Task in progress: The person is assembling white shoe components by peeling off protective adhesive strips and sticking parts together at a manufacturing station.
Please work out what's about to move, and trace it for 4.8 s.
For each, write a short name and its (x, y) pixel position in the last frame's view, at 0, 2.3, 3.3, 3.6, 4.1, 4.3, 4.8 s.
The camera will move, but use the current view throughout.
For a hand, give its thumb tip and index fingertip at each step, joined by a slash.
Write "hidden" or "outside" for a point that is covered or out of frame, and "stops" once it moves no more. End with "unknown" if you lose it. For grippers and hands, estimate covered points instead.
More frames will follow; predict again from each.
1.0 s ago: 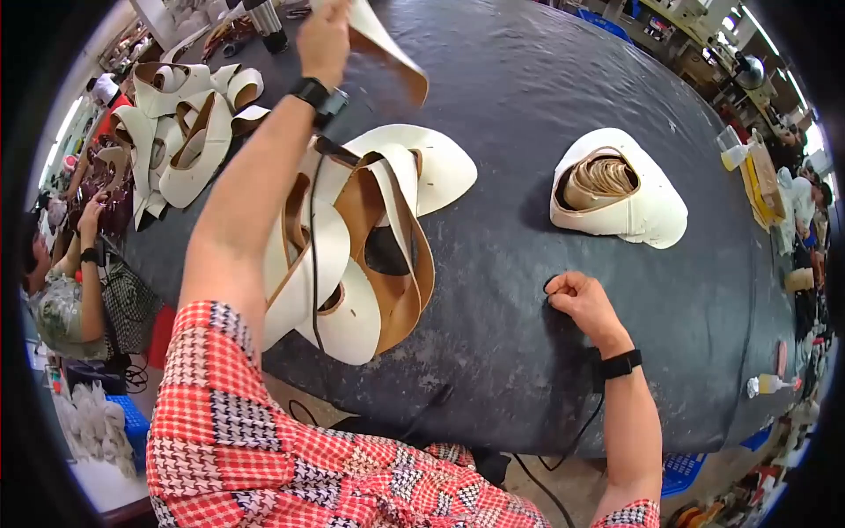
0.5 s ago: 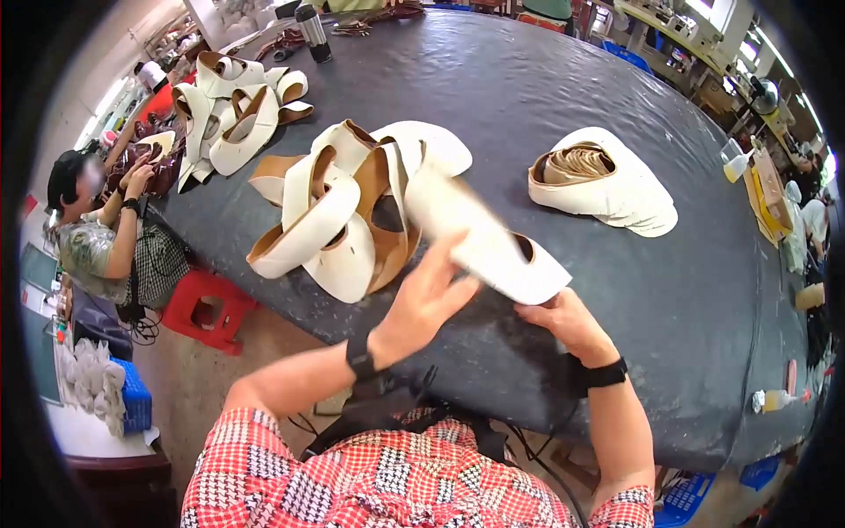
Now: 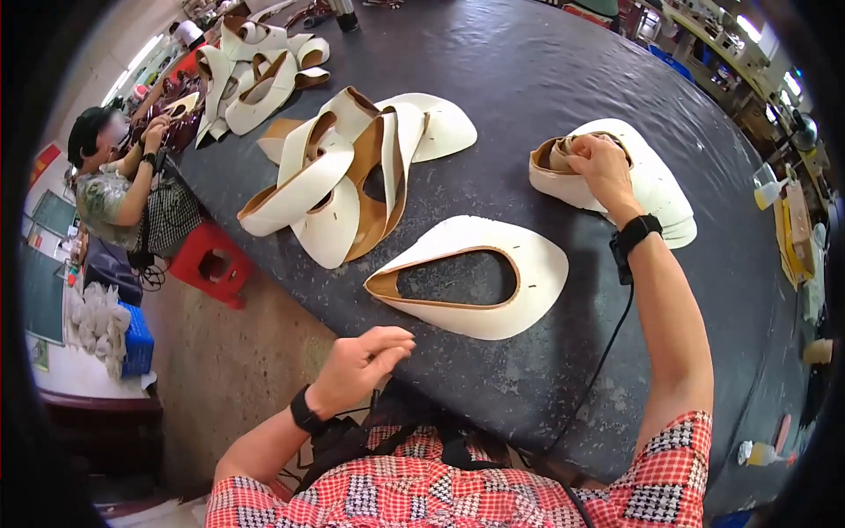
white shoe upper with tan lining: (475, 277) (447, 357) (444, 328) (424, 322) (486, 348) (508, 344) (480, 335)
left hand: (399, 355)/(405, 337) (339, 335)/(351, 342) (385, 358)/(440, 280) (386, 313)/(434, 263) (449, 390)/(493, 314) (475, 361)/(511, 302) (488, 403)/(495, 372)
right hand: (573, 156)/(574, 148) (471, 366)/(467, 336) (469, 350)/(486, 308) (457, 378)/(456, 370) (505, 391)/(502, 398) (518, 415)/(520, 421) (568, 395)/(553, 396)

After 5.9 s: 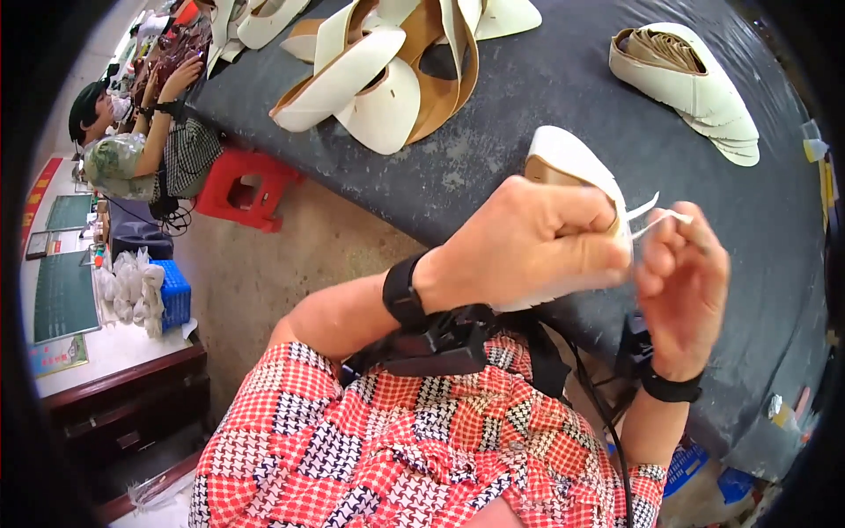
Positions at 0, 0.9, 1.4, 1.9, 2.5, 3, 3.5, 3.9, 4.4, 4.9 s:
white shoe upper with tan lining: (574, 174) (582, 201) (576, 198) (566, 187) (558, 181) (546, 177) (548, 153) (543, 245) (555, 227) (533, 233)
left hand: (617, 256)/(591, 247) (574, 315)/(574, 288) (585, 299)/(572, 273) (589, 280)/(593, 217) (559, 281)/(581, 269) (569, 269)/(569, 243) (581, 204)/(579, 210) (572, 184)/(576, 196) (568, 177)/(569, 189) (554, 176)/(554, 183)
right hand: (702, 222)/(681, 217) (643, 286)/(638, 289) (599, 320)/(588, 319) (590, 302)/(582, 306) (586, 297)/(587, 307) (584, 263)/(590, 248) (546, 272)/(559, 259) (562, 264)/(572, 243) (545, 261)/(550, 227) (568, 303)/(575, 290)

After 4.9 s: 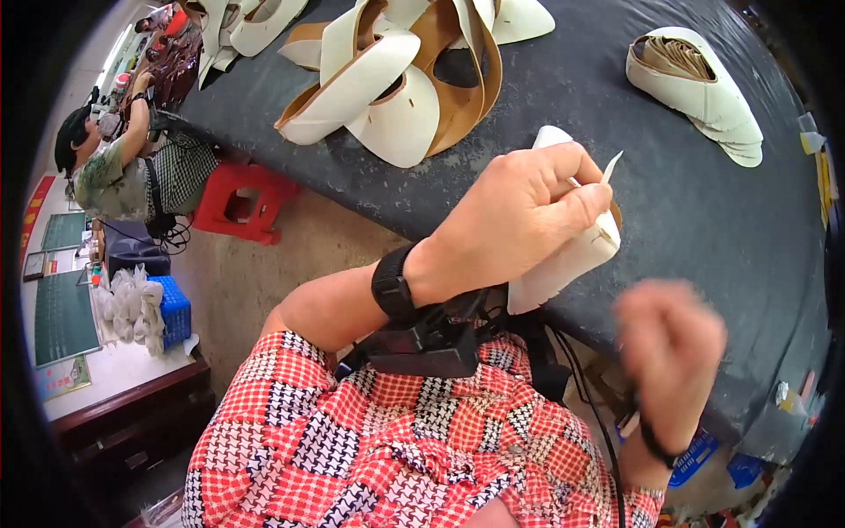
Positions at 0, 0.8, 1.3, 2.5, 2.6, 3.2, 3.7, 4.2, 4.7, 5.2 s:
white shoe upper with tan lining: (574, 251) (565, 227) (534, 218) (693, 25) (700, 77) (688, 77) stops
white shoe upper with tan lining: (518, 20) (518, 20) (518, 20) (518, 20) (518, 20) (518, 20) (518, 20) (522, 1) (632, 165) (644, 235)
bunch of white and tan shoe uppers: (465, 69) (465, 69) (465, 69) (465, 69) (465, 69) (465, 69) (469, 36) (456, 44) (434, 57) (449, 91)
left hand: (602, 197)/(599, 203) (560, 303)/(552, 262) (536, 270)/(522, 209) (644, 76)/(668, 55) (638, 80)/(657, 67) (504, 51)/(495, 30) (432, 93)/(458, 39) (381, 104)/(377, 61) (355, 93)/(351, 55) (523, 239)/(572, 198)
right hand: (614, 321)/(619, 307) (576, 252)/(573, 248) (534, 244)/(533, 241) (725, 81)/(725, 66) (707, 106)/(710, 102) (634, 172)/(631, 172) (573, 58)/(576, 66) (535, 18)/(531, 24) (681, 195)/(684, 186) (709, 238)/(694, 224)

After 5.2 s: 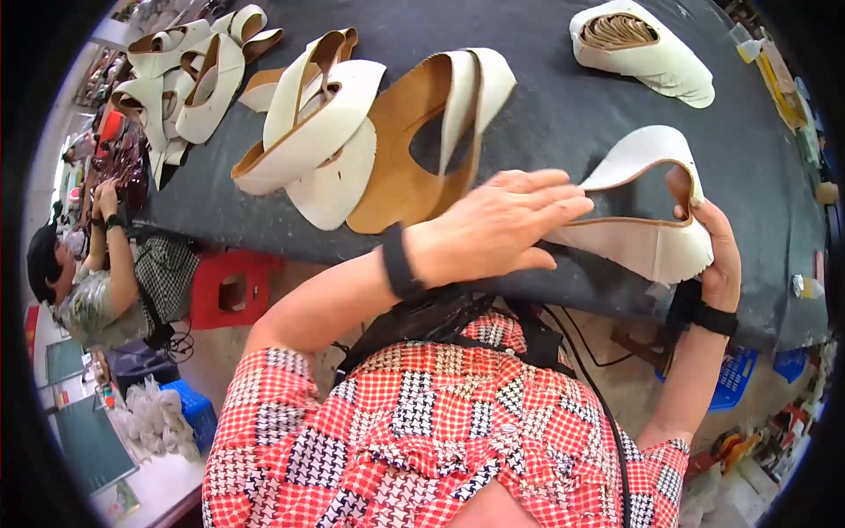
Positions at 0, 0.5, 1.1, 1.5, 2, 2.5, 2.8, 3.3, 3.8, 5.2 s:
white shoe upper with tan lining: (640, 211) (646, 207) (637, 222) (613, 217) (618, 195) (607, 252) (612, 271) (556, 302) (528, 308) (535, 291)
left hand: (549, 257)/(582, 209) (615, 271)/(613, 247) (585, 280)/(602, 252) (510, 219)/(529, 213) (563, 225)/(567, 178) (613, 222)/(612, 197) (635, 256)/(626, 222) (586, 333)/(576, 287) (559, 345)/(555, 299) (587, 337)/(563, 318)
right hand: (698, 197)/(680, 187) (655, 281)/(640, 250) (605, 272)/(604, 264) (621, 252)/(615, 237) (685, 234)/(684, 234) (653, 287)/(671, 274) (655, 274)/(663, 278) (643, 254)/(633, 260) (622, 266)/(610, 272) (656, 276)/(673, 243)

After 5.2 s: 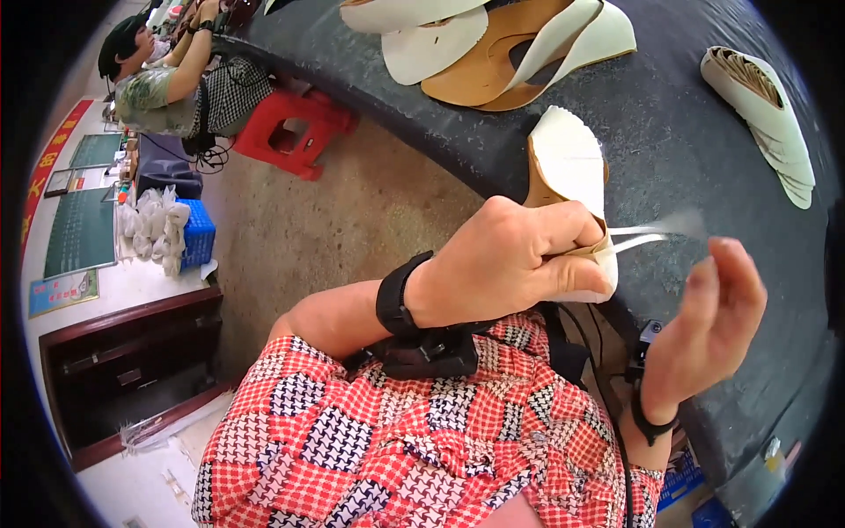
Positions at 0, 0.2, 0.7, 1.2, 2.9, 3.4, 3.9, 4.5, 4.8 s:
white shoe upper with tan lining: (570, 198) (576, 192) (558, 184) (566, 184) (569, 158) (557, 153) (565, 134) (564, 213) (569, 210)
left hand: (599, 285)/(585, 249) (600, 284)/(588, 247) (593, 274)/(579, 236) (600, 275)/(587, 234) (601, 254)/(619, 227) (589, 194)/(587, 164) (601, 183)/(603, 169) (609, 158)/(609, 160) (617, 143)/(620, 156)
right hand: (699, 267)/(729, 245) (648, 255)/(632, 215) (635, 255)/(640, 242) (632, 226)/(635, 218) (630, 262)/(642, 241) (622, 151)/(622, 155) (597, 234)/(617, 205) (586, 235)/(600, 211) (584, 232)/(595, 209)

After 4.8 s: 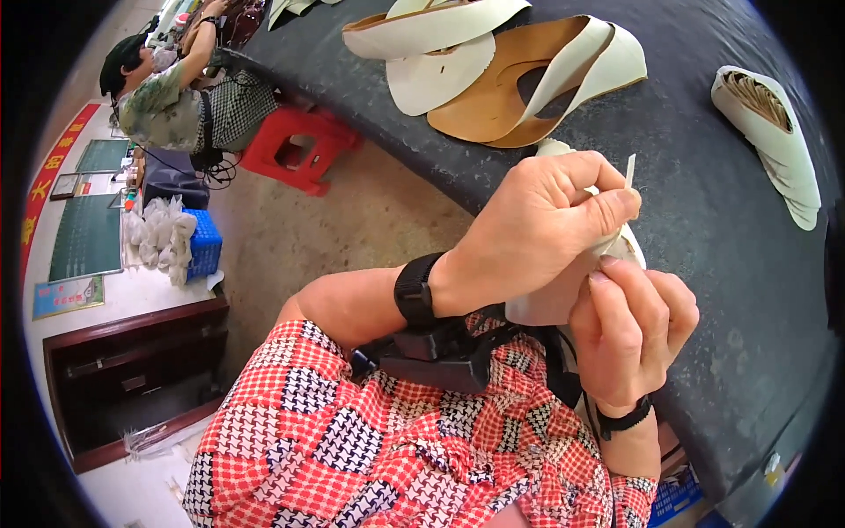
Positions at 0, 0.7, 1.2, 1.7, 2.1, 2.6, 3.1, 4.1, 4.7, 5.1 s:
white shoe upper with tan lining: (574, 271) (574, 269) (569, 269) (582, 263) (576, 279) (574, 251) (556, 264) (528, 229) (529, 255) (726, 100)
left hand: (627, 202)/(629, 213) (646, 199)/(643, 215) (640, 200)/(636, 211) (643, 228)/(635, 244) (632, 237)/(618, 253) (604, 319)/(614, 285) (555, 337)/(587, 256) (519, 304)/(519, 257) (446, 291)/(456, 252) (623, 241)/(667, 227)
right hand: (589, 290)/(600, 275) (595, 283)/(606, 267) (586, 279)/(598, 263) (560, 318)/(561, 302) (494, 409)/(488, 399) (674, 267)/(663, 240) (603, 294)/(602, 290) (541, 266)/(538, 264) (611, 251)/(614, 256) (763, 136)/(750, 91)

